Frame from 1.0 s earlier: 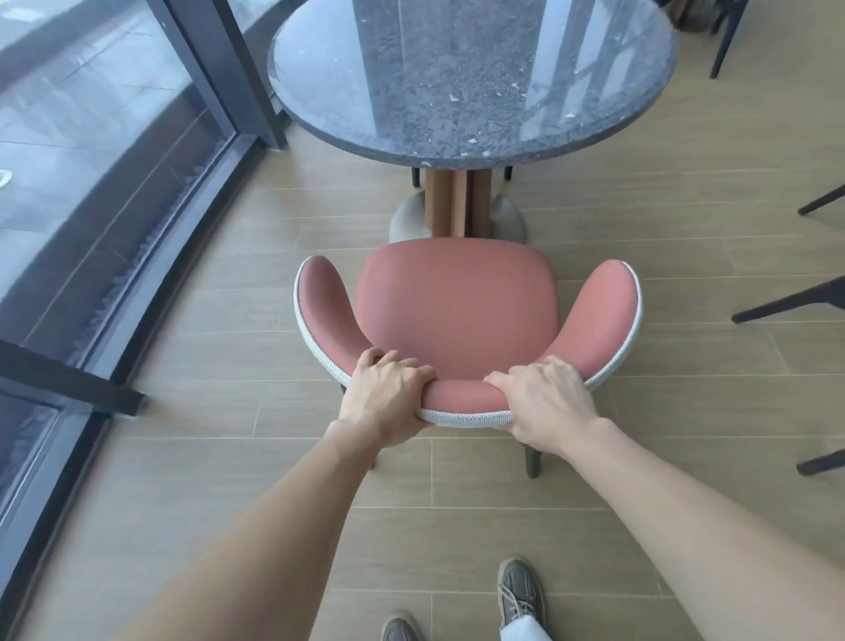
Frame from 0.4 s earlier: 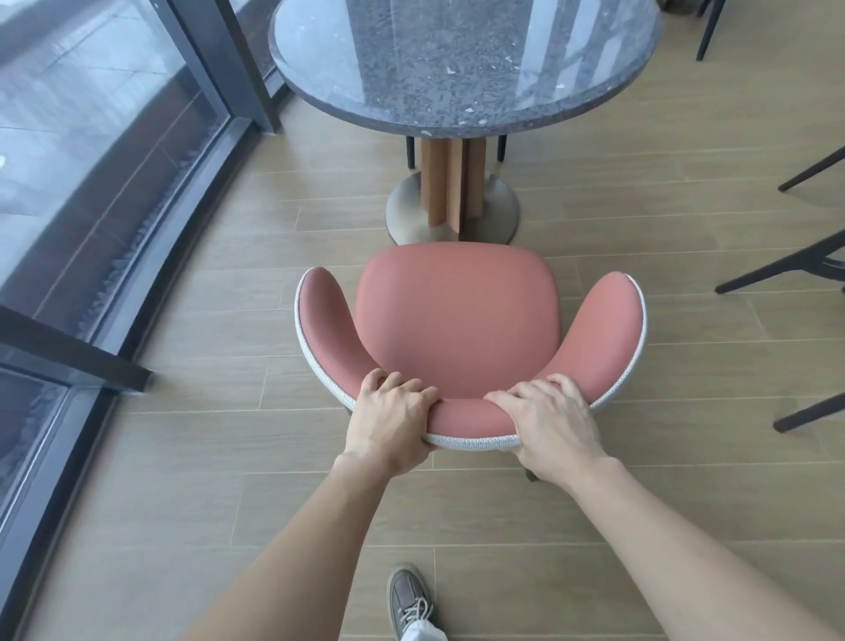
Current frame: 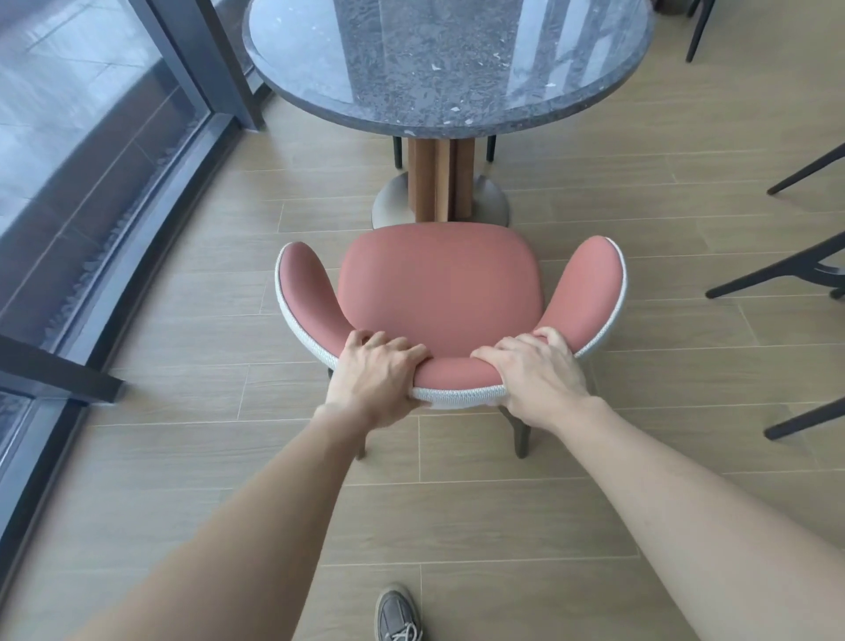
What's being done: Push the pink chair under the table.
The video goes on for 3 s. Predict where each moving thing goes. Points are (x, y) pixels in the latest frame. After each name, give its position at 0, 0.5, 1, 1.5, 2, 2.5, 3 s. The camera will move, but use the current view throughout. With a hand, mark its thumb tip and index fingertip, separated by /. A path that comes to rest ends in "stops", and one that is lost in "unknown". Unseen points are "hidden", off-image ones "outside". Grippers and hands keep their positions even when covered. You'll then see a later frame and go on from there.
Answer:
pink upholstered chair: (446, 315) (433, 228) (430, 198) (429, 197) (364, 211) (365, 217) (425, 225)
left hand: (434, 397)/(424, 357) (418, 284)/(414, 249) (414, 255)/(407, 225) (415, 252)/(402, 226) (341, 270)/(329, 248) (346, 279)/(338, 257) (418, 289)/(409, 265)
right hand: (494, 389)/(471, 347) (462, 281)/(455, 245) (455, 254)/(451, 221) (461, 249)/(449, 218) (382, 269)/(377, 233) (391, 276)/(384, 241) (464, 287)/(449, 247)

